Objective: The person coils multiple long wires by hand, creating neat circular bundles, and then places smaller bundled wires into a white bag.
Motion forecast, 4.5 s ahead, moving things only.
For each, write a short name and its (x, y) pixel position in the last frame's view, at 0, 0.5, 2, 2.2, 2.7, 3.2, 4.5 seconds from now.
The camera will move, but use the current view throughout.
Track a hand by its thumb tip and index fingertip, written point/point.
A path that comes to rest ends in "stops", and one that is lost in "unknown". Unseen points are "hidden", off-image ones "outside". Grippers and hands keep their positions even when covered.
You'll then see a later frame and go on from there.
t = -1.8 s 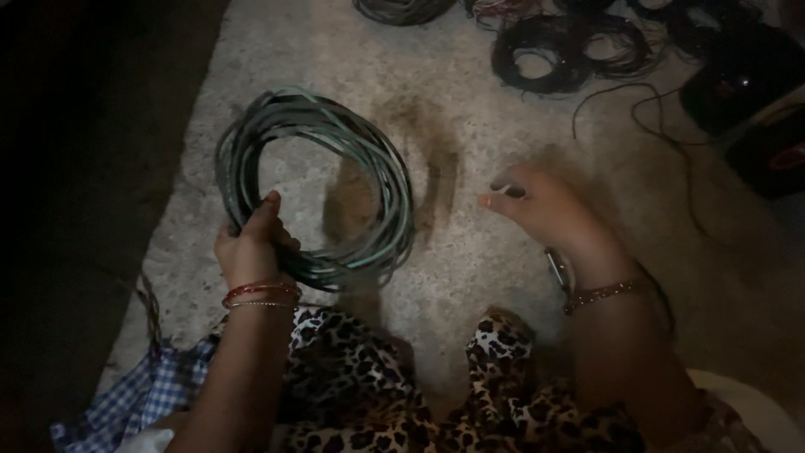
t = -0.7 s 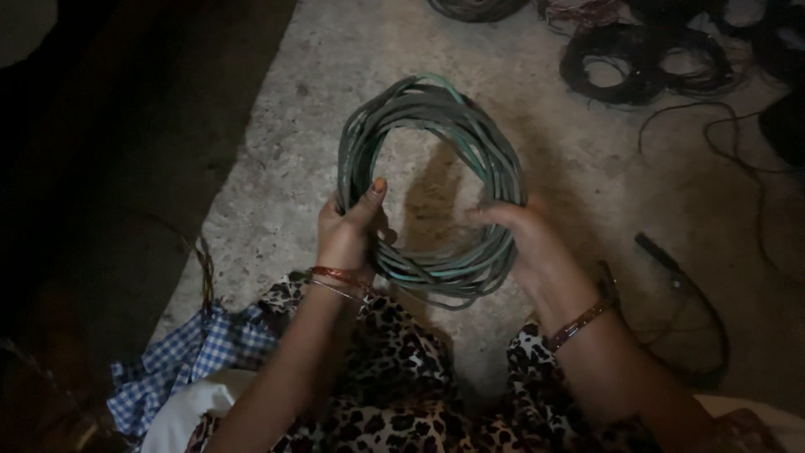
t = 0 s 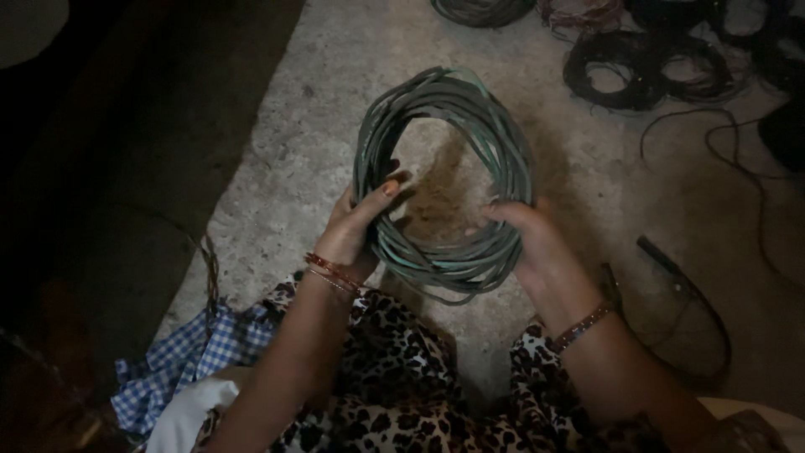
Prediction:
green cable coil: (443, 184) (426, 202) (388, 207) (385, 205) (386, 199) (385, 205) (395, 206)
left hand: (394, 186)/(398, 171) (376, 197)/(386, 189) (437, 274)/(416, 212) (430, 272)/(411, 210) (433, 263)/(415, 204) (372, 201)/(323, 163) (386, 192)/(362, 154)
right hand: (489, 206)/(489, 205) (471, 221)/(468, 219) (438, 262)/(423, 213) (434, 263)/(422, 210) (443, 251)/(424, 204) (474, 237)/(448, 186) (486, 228)/(472, 190)

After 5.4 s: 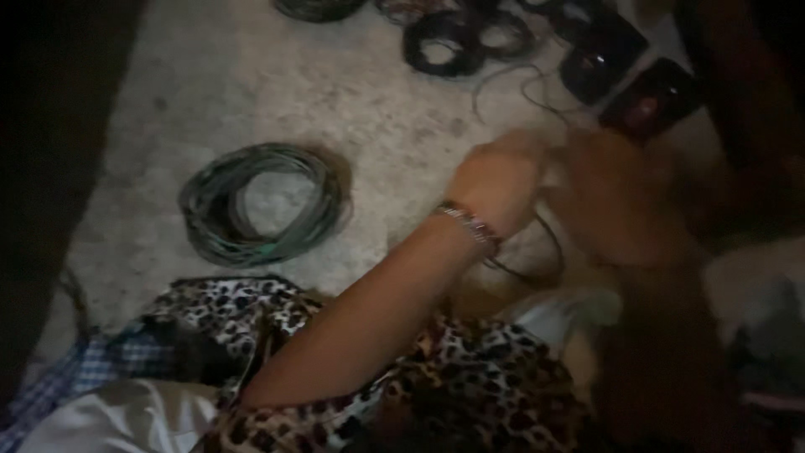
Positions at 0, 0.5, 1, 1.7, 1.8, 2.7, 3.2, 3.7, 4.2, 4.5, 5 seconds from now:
white plastic bag: hidden hidden (622, 117) (432, 108) (439, 145) (448, 144) (441, 143) (461, 153) (464, 158) (459, 157) (459, 153)
tangle of thin dark wires: hidden hidden hidden (457, 150) (457, 150) (457, 150) (464, 142) (506, 159) (485, 162) (482, 152) (505, 152)
left hand: (521, 186)/(533, 171) outside (554, 118)/(548, 71) (464, 172)/(473, 155) (435, 193)/(436, 196) (425, 134)/(420, 139) (421, 148)/(405, 119) (479, 186)/(493, 157) (436, 150)/(433, 131) (449, 129)/(446, 131) (503, 159)/(509, 146)
right hand: (551, 194)/(568, 161) (778, 258)/(791, 240) (599, 152)/(596, 137) (498, 172)/(494, 139) (517, 180)/(514, 150) (519, 149)/(512, 134) (527, 154)/(522, 123) (520, 185)/(519, 161) (525, 185)/(524, 155) (523, 160)/(517, 146) (524, 153)/(519, 147)

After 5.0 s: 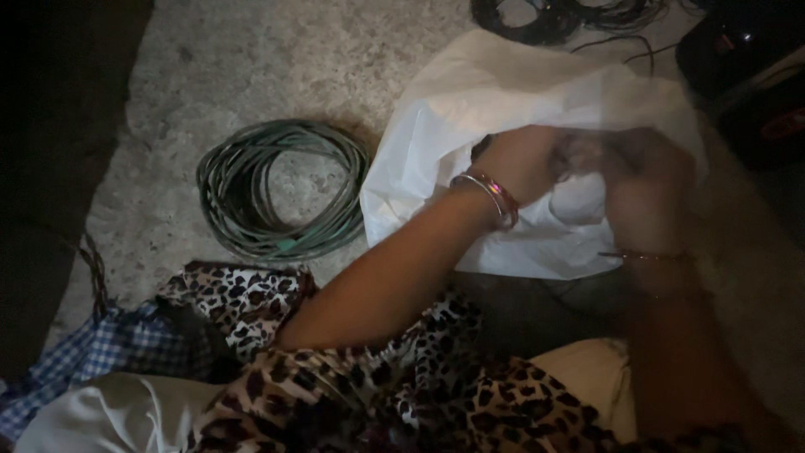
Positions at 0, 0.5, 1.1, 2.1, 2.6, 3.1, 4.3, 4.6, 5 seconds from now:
white plastic bag: (528, 157) (512, 157) (516, 162) (513, 114) (494, 111) (494, 111) (515, 119) (518, 125) (615, 94)
tangle of thin dark wires: (572, 154) (526, 145) hidden (497, 75) (504, 83) (501, 112) (501, 112) hidden hidden
thin dark tie wire: hidden hidden hidden hidden hidden (487, 5) hidden hidden (453, 159)
left hand: (567, 161)/(576, 145) (494, 84)/(488, 92) (501, 164)/(510, 135) (500, 79)/(460, 41) (520, 157)/(510, 138) outside/(464, 3) (353, 76)/(359, 125) (499, 141)/(492, 132) (461, 82)/(469, 68)
right hand: (596, 158)/(591, 149) (567, 186)/(575, 153) (600, 181)/(599, 185) (571, 145)/(560, 146) (670, 91)/(638, 75) (590, 119)/(589, 81) (500, 164)/(594, 68) (479, 186)/(522, 125) (527, 157)/(539, 155)

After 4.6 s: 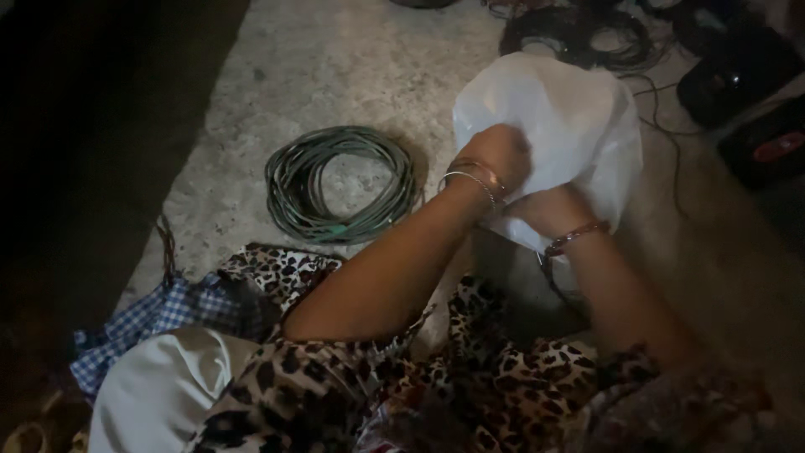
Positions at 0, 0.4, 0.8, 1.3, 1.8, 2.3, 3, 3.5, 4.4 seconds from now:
white plastic bag: (551, 141) (634, 118) (719, 122) (671, 141) (671, 141) hidden hidden hidden hidden
thin dark tie wire: hidden (491, 170) (419, 160) (450, 137) (431, 139) (431, 164) (459, 144) (410, 157) (395, 177)
left hand: (531, 156)/(524, 149) (502, 105)/(507, 93) (412, 93)/(418, 98) (436, 142)/(424, 142) (273, 152)/(277, 143) (234, 152)/(243, 142) (439, 170)/(441, 128) (287, 146)/(279, 163) (374, 154)/(374, 167)
right hand: (511, 197)/(549, 145) (553, 174)/(563, 172) (634, 147)/(640, 188) (460, 137)/(462, 125) (623, 144)/(608, 133) (616, 132)/(602, 129) (471, 136)/(489, 144) (507, 137)/(524, 130) (393, 196)/(392, 150)

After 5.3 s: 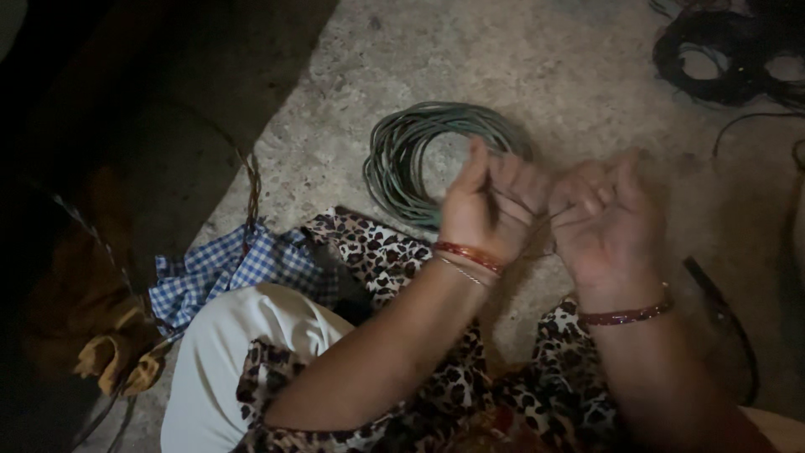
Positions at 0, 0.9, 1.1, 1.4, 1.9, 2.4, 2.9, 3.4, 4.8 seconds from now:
green cable coil: (448, 169) (448, 169) (448, 169) (448, 169) (439, 172) (449, 165) (453, 173) (456, 183) (469, 173)
thin dark tie wire: (543, 216) (527, 206) (507, 193) (478, 176) (435, 150) (441, 144) (445, 141) hidden (526, 218)
left hand: (476, 134)/(491, 182) (532, 198)/(512, 215) (492, 180)/(490, 201) (443, 146)/(449, 149) (422, 160)/(416, 156) (474, 179)/(485, 183) (491, 159)/(503, 157) (487, 176)/(497, 177) (469, 177)/(453, 176)
right hand: (631, 146)/(607, 169) (518, 213)/(508, 191) (563, 190)/(555, 195) (557, 130)/(555, 130) (494, 164)/(516, 132) (498, 165)/(529, 102) (525, 150)/(520, 116) (512, 181)/(502, 179) (534, 222)/(531, 232)

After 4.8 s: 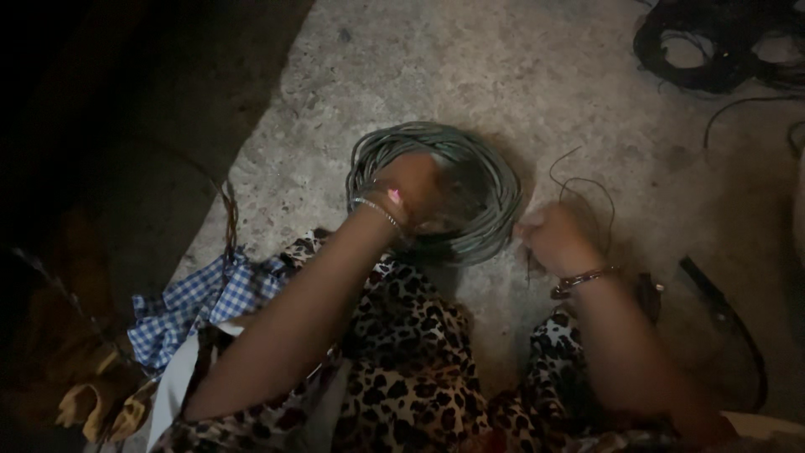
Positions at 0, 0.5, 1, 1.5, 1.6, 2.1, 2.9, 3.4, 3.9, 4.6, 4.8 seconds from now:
thin dark tie wire: (509, 224) (525, 231) (527, 228) (528, 224) (527, 215) (543, 188) (530, 201) (538, 199) (519, 219) (512, 216) (506, 212)
left hand: (448, 187)/(432, 186) (465, 175)/(473, 182) (455, 173)/(452, 148) (458, 153)/(449, 153) (488, 169)/(475, 175) (527, 198)/(539, 188) (517, 190)/(510, 187) (517, 215)/(513, 210) (488, 203)/(494, 196) (466, 191)/(462, 169) (463, 200)/(455, 185)
right hand: (518, 227)/(517, 238) (554, 236)/(546, 239) (565, 227)/(553, 235) (564, 216)/(562, 219) (557, 208)/(563, 208) (555, 185)/(554, 181) (548, 201)/(546, 199) (535, 210)/(529, 204) (541, 223)/(545, 219) (546, 233)/(546, 231) (542, 234)/(545, 231)

